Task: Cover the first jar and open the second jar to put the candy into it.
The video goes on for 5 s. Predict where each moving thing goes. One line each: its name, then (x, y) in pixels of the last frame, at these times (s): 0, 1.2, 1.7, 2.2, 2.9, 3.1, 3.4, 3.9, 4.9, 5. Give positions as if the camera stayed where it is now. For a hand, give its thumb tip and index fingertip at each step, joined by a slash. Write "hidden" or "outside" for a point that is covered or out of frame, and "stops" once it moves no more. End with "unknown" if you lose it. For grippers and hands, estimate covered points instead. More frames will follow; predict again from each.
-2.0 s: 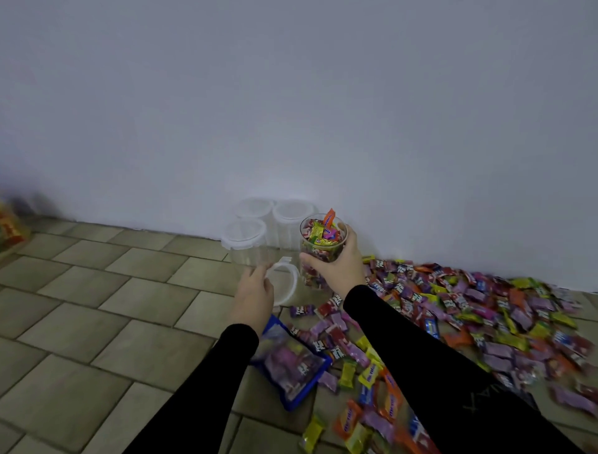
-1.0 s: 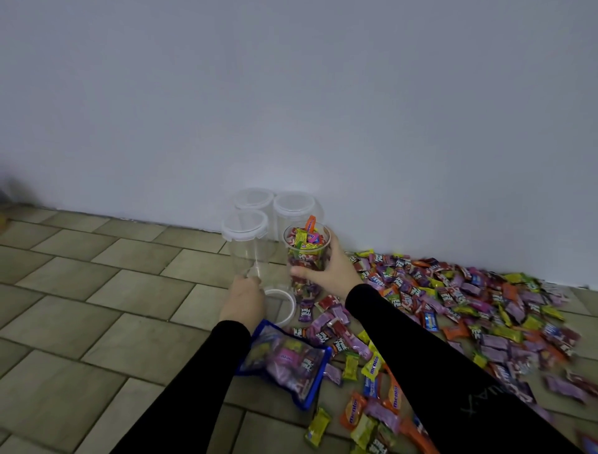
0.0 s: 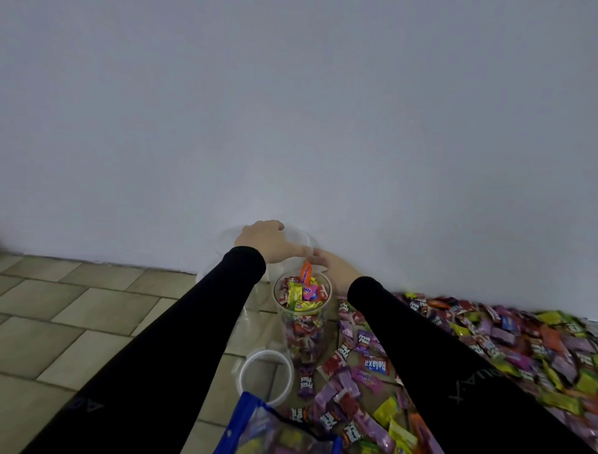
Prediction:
clear plastic jar: (297, 262) (513, 344) outside outside outside outside outside outside outside outside
round white-rimmed lid: (292, 241) (502, 253) outside outside outside outside outside outside outside outside
left hand: (313, 248)/(282, 223) outside/(499, 210) outside outside outside outside outside outside outside outside
right hand: (313, 274)/(311, 256) (473, 337)/(502, 261) outside outside outside outside outside outside outside outside

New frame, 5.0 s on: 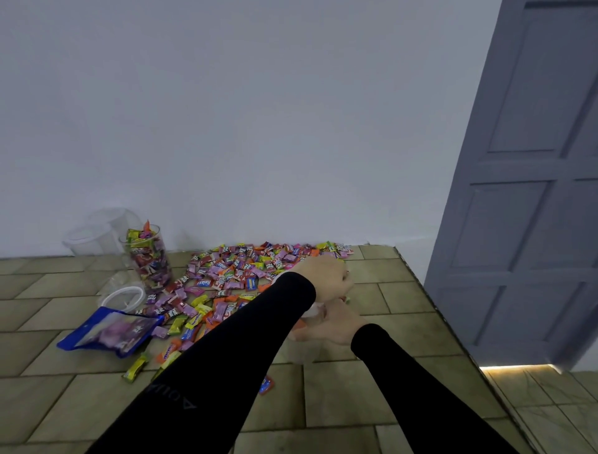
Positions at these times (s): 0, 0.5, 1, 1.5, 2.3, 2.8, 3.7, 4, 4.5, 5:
clear plastic jar: (304, 328) (303, 323) (301, 322) (308, 304) (313, 309) (315, 298) stops
round white-rimmed lid: (302, 293) (302, 288) (299, 284) (290, 328) (307, 380) (307, 374) stops
left hand: (348, 272)/(330, 282) (299, 255)/(288, 281) (295, 250)/(286, 266) (300, 310)/(300, 302) (291, 392)/(295, 384) (248, 325)/(239, 329) (164, 311)/(158, 307) (167, 299)/(154, 289) (179, 300)/(181, 297) (184, 334)/(180, 324)
right hand: (285, 338)/(293, 308) (291, 339)/(296, 297) (296, 338)/(301, 290) (290, 339)/(309, 284) (299, 311)/(340, 257) (229, 281)/(234, 263) (171, 292)/(170, 289) (167, 287)/(166, 281) (181, 291)/(182, 288) (182, 311)/(183, 304)

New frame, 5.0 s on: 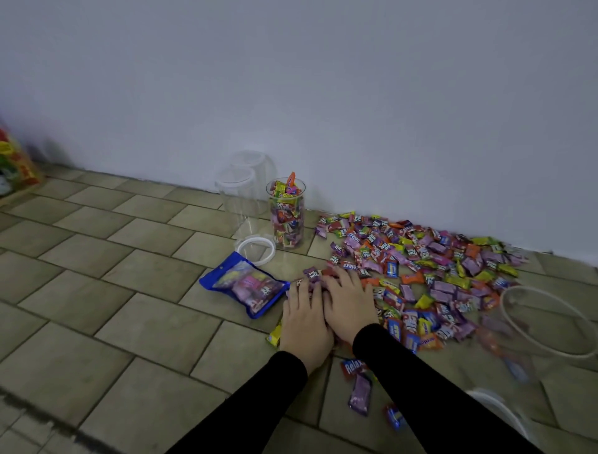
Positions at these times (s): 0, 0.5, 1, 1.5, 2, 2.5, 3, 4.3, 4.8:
handful of wrapped candies: hidden hidden hidden (317, 276) (326, 267) (347, 264) (417, 241) (524, 280) (534, 293)
handful of wrapped candies: hidden hidden hidden (346, 275) (368, 258) (406, 249) (537, 205) outside outside
left hand: (327, 315)/(315, 297) (330, 299)/(321, 279) (328, 281)/(318, 288) (325, 277)/(315, 280) (337, 255)/(331, 277) (359, 248)/(351, 276) (436, 217)/(426, 253) (552, 262)/(539, 294) (577, 279)/(564, 289)
right hand: (324, 287)/(321, 277) (330, 290)/(321, 266) (333, 278)/(333, 270) (337, 265)/(343, 281) (362, 246)/(363, 275) (405, 235)/(390, 238) (556, 184)/(518, 226) outside outside

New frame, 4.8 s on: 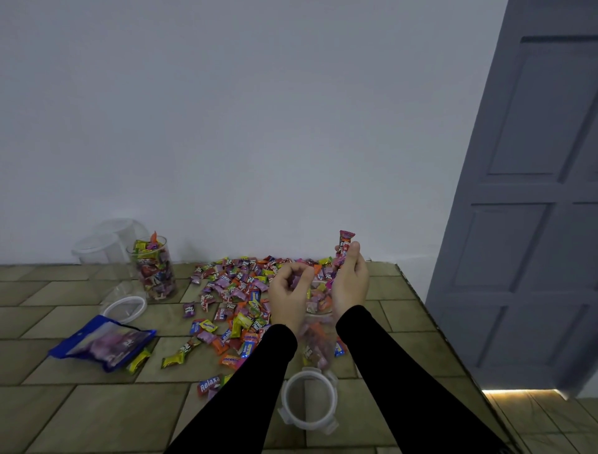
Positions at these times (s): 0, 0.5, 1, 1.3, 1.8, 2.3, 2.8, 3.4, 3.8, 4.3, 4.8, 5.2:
handful of wrapped candies: (343, 250) (337, 251) (334, 253) (332, 253) (321, 350) hidden hidden hidden hidden hidden hidden hidden
handful of wrapped candies: hidden hidden hidden hidden hidden hidden hidden hidden hidden (233, 316) (229, 300) (244, 262)
left hand: (313, 265)/(313, 273) (286, 275)/(318, 282) (283, 274)/(321, 287) (283, 275)/(321, 289) (282, 276)/(321, 288) (264, 299)/(270, 305) (190, 351)/(165, 342) (213, 347)/(204, 355) (209, 325)/(199, 334) (206, 319)/(203, 322) (198, 320)/(198, 336) (193, 309)/(201, 325)
right hand: (356, 242)/(338, 265) (350, 240)/(329, 258) (337, 244)/(328, 257) (335, 253)/(325, 257) (323, 274)/(317, 269) (263, 279)/(256, 277) (214, 370)/(220, 344) (215, 332)/(227, 307) (216, 314)/(230, 320) (221, 308)/(227, 313) (217, 292)/(219, 294) (231, 248)/(228, 254)

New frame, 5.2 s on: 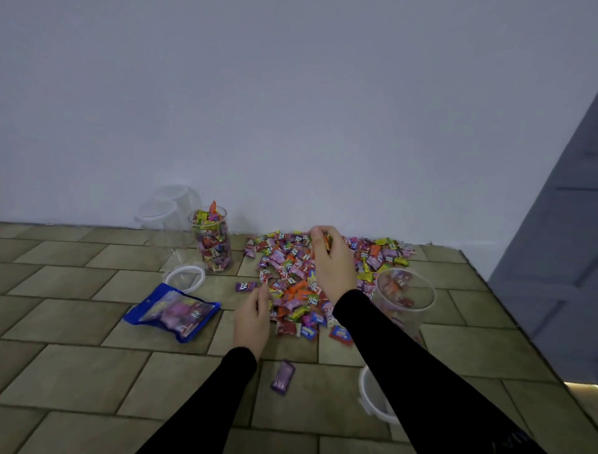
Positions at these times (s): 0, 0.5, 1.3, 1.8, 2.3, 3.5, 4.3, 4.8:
clear plastic jar: (401, 303) (401, 303) (401, 303) (401, 303) (399, 316) (395, 314) (399, 315) (399, 313)
handful of wrapped candies: (263, 298) (362, 254) (389, 257) (404, 283) (403, 340) hidden hidden hidden
handful of wrapped candies: (327, 243) (437, 230) (433, 238) (431, 238) (428, 240) (418, 245) (416, 255) (404, 330)
left hand: (265, 287)/(274, 304) (361, 237)/(375, 256) (394, 238)/(403, 255) (395, 252)/(407, 252) (367, 255)/(407, 269) (362, 259)/(399, 274) (366, 259)/(402, 273) (372, 259)/(402, 274)
right hand: (314, 228)/(309, 233) (444, 213)/(430, 222) (450, 223)/(430, 236) (452, 223)/(428, 235) (440, 222)/(423, 233) (414, 233)/(413, 236) (409, 234)/(406, 253) (406, 235)/(396, 244)

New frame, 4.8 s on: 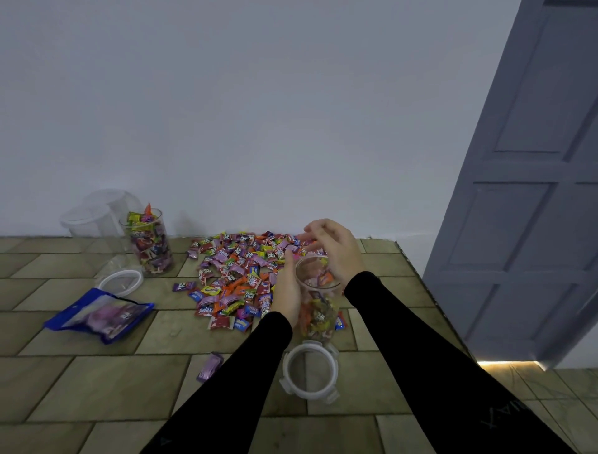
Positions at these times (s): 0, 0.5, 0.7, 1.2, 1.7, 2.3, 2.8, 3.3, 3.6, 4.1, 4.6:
handful of wrapped candies: hidden hidden hidden hidden hidden (222, 281) (215, 258) (245, 228) (268, 229) (293, 238) (292, 249)
handful of wrapped candies: hidden hidden hidden hidden hidden (248, 275) (244, 238) (305, 206) (350, 222) (351, 231) (348, 231)
left hand: (289, 250)/(319, 263) (235, 323)/(224, 305) (233, 329)/(214, 309) (232, 302)/(211, 278) (231, 287)/(224, 286) (228, 281)/(226, 282) (225, 248)/(223, 261) (253, 217)/(256, 222) (280, 216)/(277, 216) (305, 224)/(305, 230) (311, 242)/(306, 239)
right hand: (311, 224)/(304, 233) (243, 308)/(234, 295) (251, 318)/(250, 292) (233, 296)/(245, 278) (236, 288)/(250, 281) (238, 272)/(245, 265) (234, 231)/(242, 224) (291, 196)/(296, 190) (342, 203)/(339, 202) (346, 214)/(342, 215) (341, 214)/(337, 216)

